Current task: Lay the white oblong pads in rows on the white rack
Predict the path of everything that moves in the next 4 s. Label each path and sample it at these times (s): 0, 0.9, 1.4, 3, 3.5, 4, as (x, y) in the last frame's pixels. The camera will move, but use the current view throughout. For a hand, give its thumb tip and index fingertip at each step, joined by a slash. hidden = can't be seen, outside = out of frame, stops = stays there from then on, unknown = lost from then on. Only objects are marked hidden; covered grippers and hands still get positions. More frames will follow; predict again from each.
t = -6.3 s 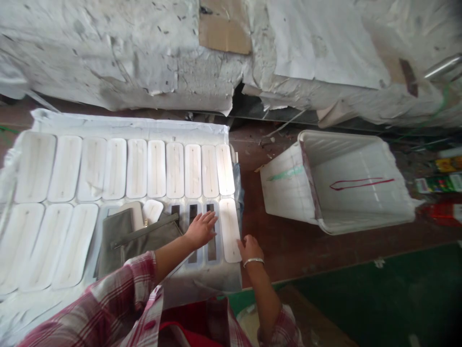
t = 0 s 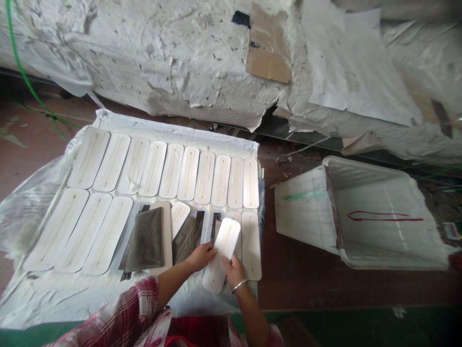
white oblong pad with grey fabric: (222, 254) (214, 237) stops
white oblong pad with grey fabric: (178, 220) (178, 220) (178, 220) (175, 253) (188, 240) (193, 241)
left hand: (216, 250)/(210, 254) (209, 241)/(206, 247) (201, 242)/(196, 242) (169, 242)/(166, 240) (184, 230)/(181, 230) (189, 238)/(185, 243)
right hand: (223, 253)/(221, 251) (235, 246)/(233, 249) (207, 251)/(208, 252) (197, 247)/(195, 247) unknown

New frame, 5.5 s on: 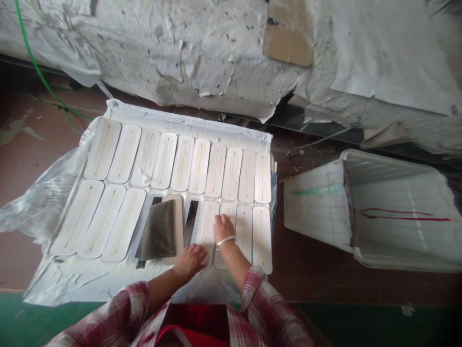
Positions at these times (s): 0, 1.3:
white oblong pad with grey fabric: (163, 229) (186, 248)
left hand: (204, 261)/(206, 255) (171, 238)/(173, 232)
right hand: (214, 222)/(212, 216) (191, 245)/(182, 238)

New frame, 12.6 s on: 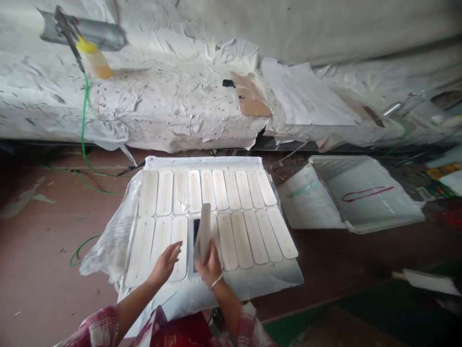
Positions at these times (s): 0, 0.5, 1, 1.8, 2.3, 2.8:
white oblong pad with grey fabric: (204, 236) (195, 244) (192, 251) (195, 244) stops
left hand: (180, 247)/(183, 244) (196, 234)/(191, 242) (191, 233)/(186, 242) (190, 229)/(189, 235) (192, 228)/(187, 234) (195, 260)/(198, 234)
right hand: (199, 263)/(213, 241) (189, 271)/(205, 250) unknown

